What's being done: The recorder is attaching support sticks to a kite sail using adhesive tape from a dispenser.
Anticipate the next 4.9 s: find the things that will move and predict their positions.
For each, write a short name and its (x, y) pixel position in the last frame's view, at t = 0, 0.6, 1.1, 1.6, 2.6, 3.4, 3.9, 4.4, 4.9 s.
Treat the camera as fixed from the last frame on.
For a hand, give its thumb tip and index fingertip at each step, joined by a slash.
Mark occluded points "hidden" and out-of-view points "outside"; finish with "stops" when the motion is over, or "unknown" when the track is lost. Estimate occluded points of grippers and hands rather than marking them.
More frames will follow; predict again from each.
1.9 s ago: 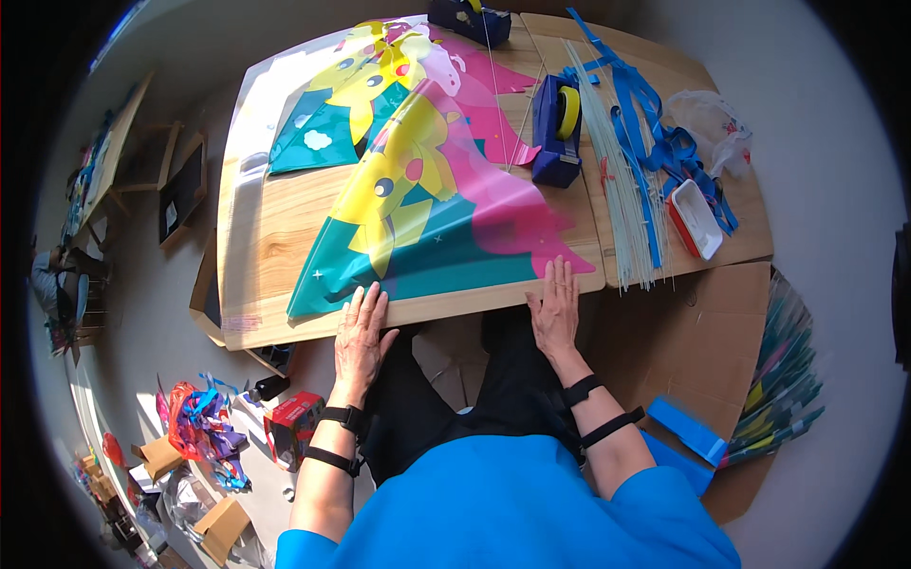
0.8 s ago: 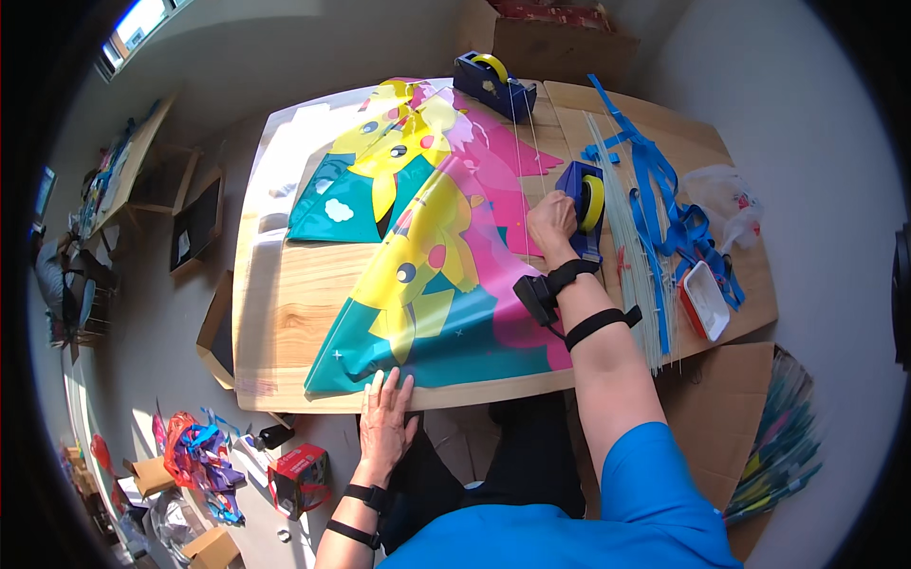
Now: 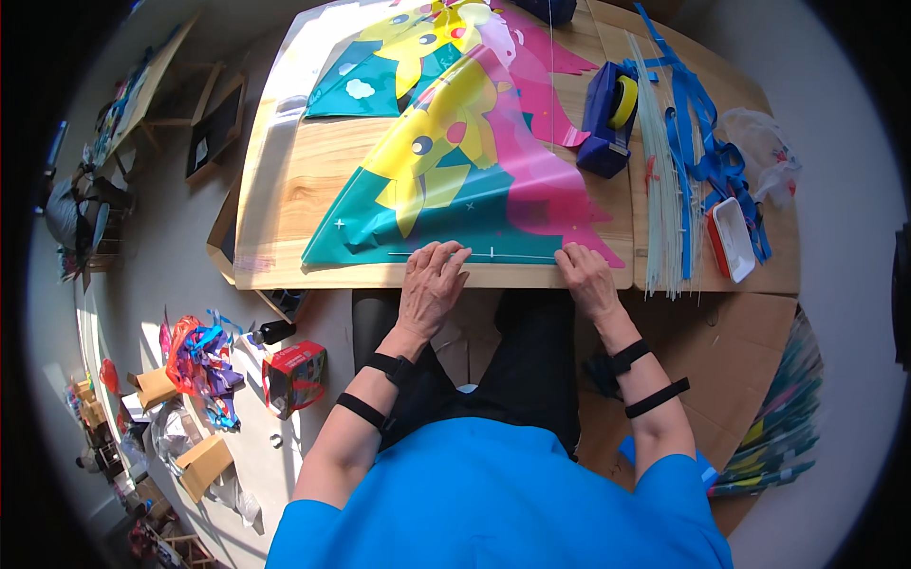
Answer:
left hand: (463, 276)/(467, 254) (490, 256)/(491, 245) (494, 265)/(496, 240) (496, 265)/(496, 244) (493, 261)/(494, 246) (495, 264)/(493, 246) (494, 265)/(494, 246) (495, 271)/(492, 240) (492, 269)/(492, 230)
right hand: (567, 266)/(564, 256) (569, 262)/(566, 253) (546, 261)/(549, 247) (528, 253)/(528, 250) (526, 255)/(526, 252) (523, 256)/(525, 252) (523, 258)/(525, 254) (522, 265)/(528, 250) (520, 272)/(524, 237)

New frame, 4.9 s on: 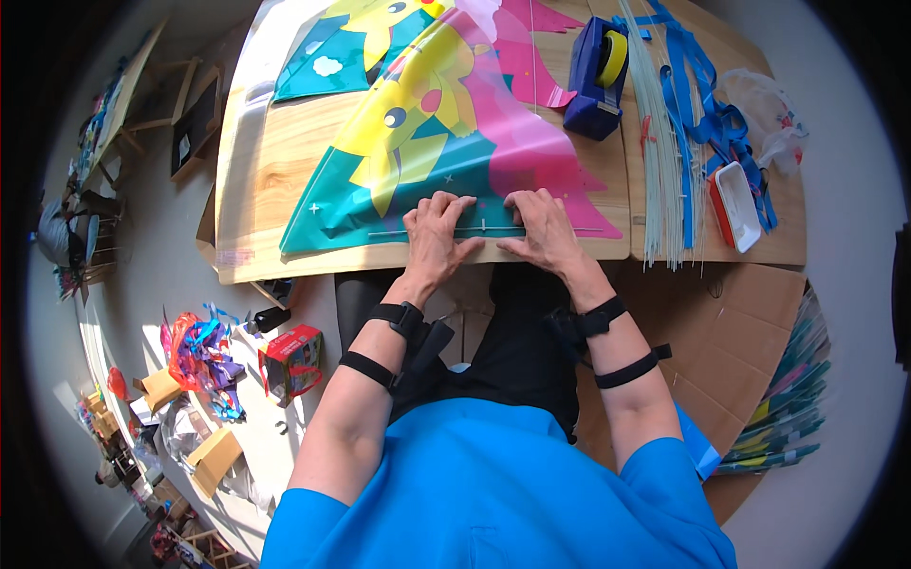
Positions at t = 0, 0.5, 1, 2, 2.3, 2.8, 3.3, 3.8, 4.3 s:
thin white support stick: hidden hidden hidden hidden (691, 172) (684, 215) (576, 245) (577, 240) (583, 246)
left hand: (478, 243)/(475, 201) (474, 245)/(469, 194) (464, 267)/(464, 221) (416, 339)/(423, 315) (409, 347)/(415, 327) (473, 326)/(481, 306) (544, 344)/(543, 336) (550, 338)/(548, 335) (557, 344)/(556, 342)
right hand: (508, 245)/(511, 208) (505, 244)/(509, 187) (509, 243)/(511, 183) (703, 195)/(703, 185) (695, 190)/(691, 190) (663, 255)/(666, 250) (552, 306)/(553, 299) (630, 150)/(627, 149) (603, 92)/(606, 105)

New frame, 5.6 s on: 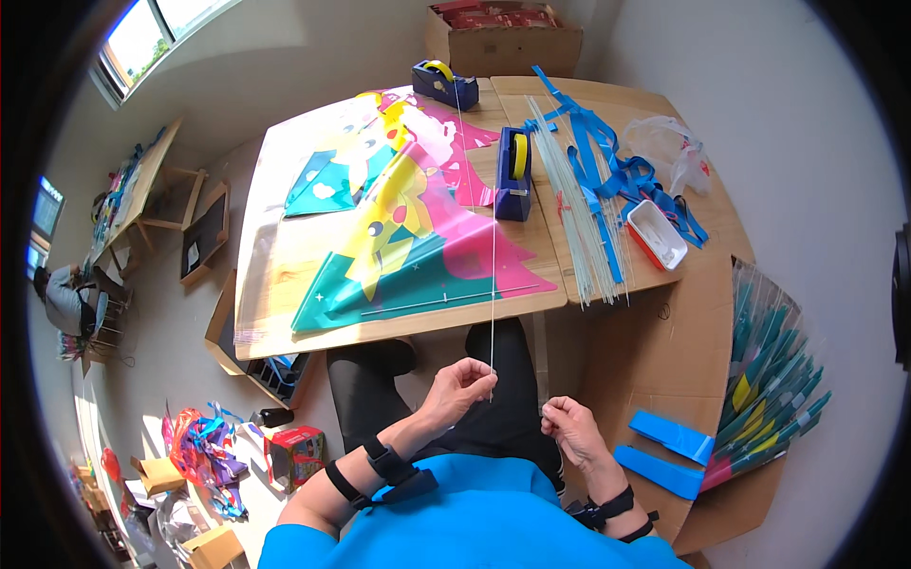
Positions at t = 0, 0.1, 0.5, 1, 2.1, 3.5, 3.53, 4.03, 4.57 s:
thin white support stick: (492, 299) (481, 259) (458, 180) stops
long strip of clear tape: (538, 334) (541, 331) (522, 322) (518, 328) (425, 371) (449, 425) (449, 426) (444, 429) (424, 370)
left hand: (495, 376)/(493, 375) (484, 335)/(483, 334) (517, 211)/(511, 220) (516, 214)/(515, 221) (283, 309)/(284, 307) (353, 429)/(345, 411) (353, 429)/(347, 413) (339, 430)/(344, 428) (313, 375)/(313, 371)
right hand: (547, 406)/(545, 406) (545, 407)/(544, 408) (517, 419)/(517, 418) (515, 422)/(515, 421) (534, 407)/(535, 405) (575, 418)/(575, 407) (574, 418)/(575, 408) (558, 412)/(557, 408) (546, 358)/(547, 352)

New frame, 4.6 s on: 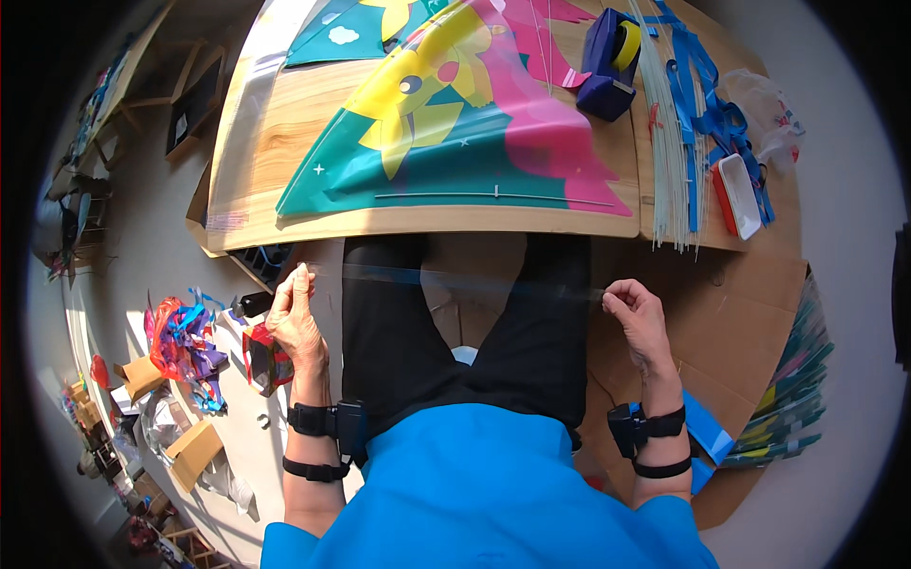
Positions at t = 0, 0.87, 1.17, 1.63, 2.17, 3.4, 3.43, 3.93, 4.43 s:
long strip of clear tape: (455, 283) (498, 202) (490, 197) (496, 193) stops
left hand: (303, 273)/(303, 266) (327, 203)/(331, 196) (335, 184)/(331, 178) (348, 180)/(341, 173) (337, 181)/(334, 174) (338, 184)/(335, 177) stops
right hand: (606, 297)/(607, 290) (635, 207)/(641, 198) (633, 203)/(640, 195) (638, 209)/(644, 201) (630, 204)/(638, 196) stops

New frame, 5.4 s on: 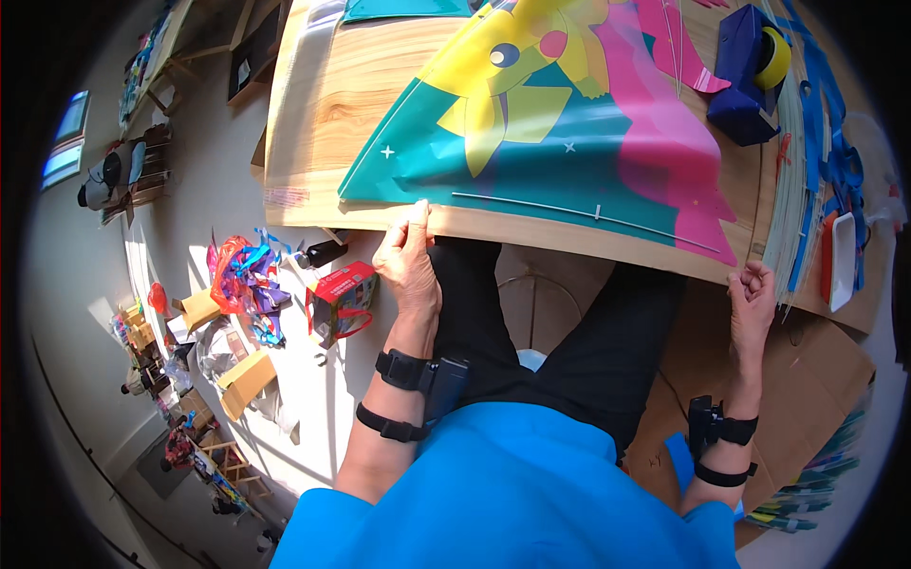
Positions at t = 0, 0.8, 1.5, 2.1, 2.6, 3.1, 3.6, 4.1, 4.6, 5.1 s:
long strip of clear tape: (589, 238) (560, 320) (562, 338) (580, 292) (594, 225) (596, 217) stops
left hand: (421, 208)/(427, 209) (390, 300)/(394, 296) (430, 304)/(419, 287) (408, 261)/(410, 254) (419, 182)/(424, 180) (418, 184)/(419, 173) (432, 185)/(429, 174) (437, 185)/(433, 176) (427, 186)/(429, 181) (424, 184)/(426, 173)
right hand: (734, 275)/(746, 262) (688, 336)/(702, 321) (688, 371)/(701, 357) (723, 324)/(736, 308) (739, 256)/(751, 244) (736, 246)/(746, 235) stops

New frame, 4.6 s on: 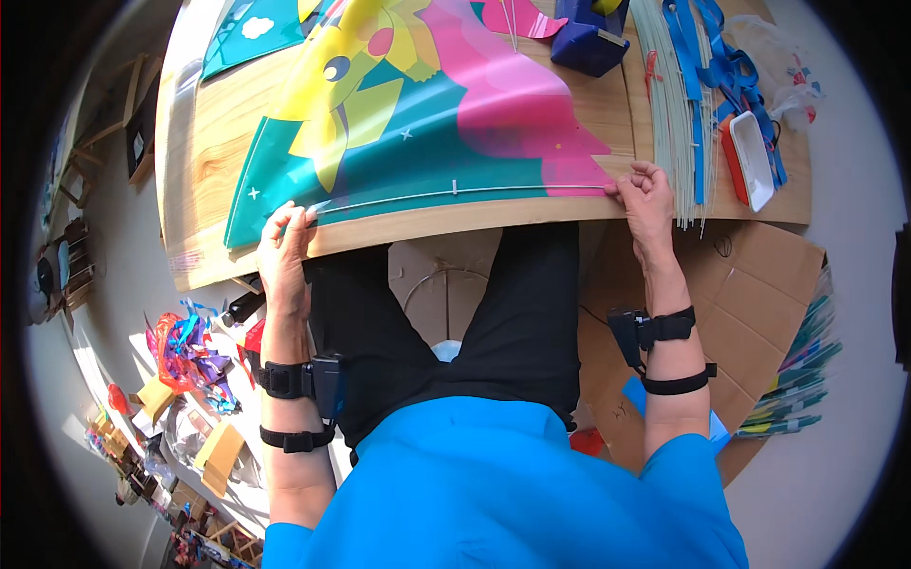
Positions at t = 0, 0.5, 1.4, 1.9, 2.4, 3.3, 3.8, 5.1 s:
long strip of clear tape: (460, 192) (462, 190) (461, 190) (458, 184) (459, 166) (461, 177) (462, 190) (463, 191)
left hand: (297, 213)/(300, 207) (293, 212)/(295, 201) (299, 214)/(300, 212) (289, 202)/(291, 197) (285, 175)/(287, 174) (284, 195)/(283, 193) (301, 209)/(297, 209) (316, 208)/(311, 209)

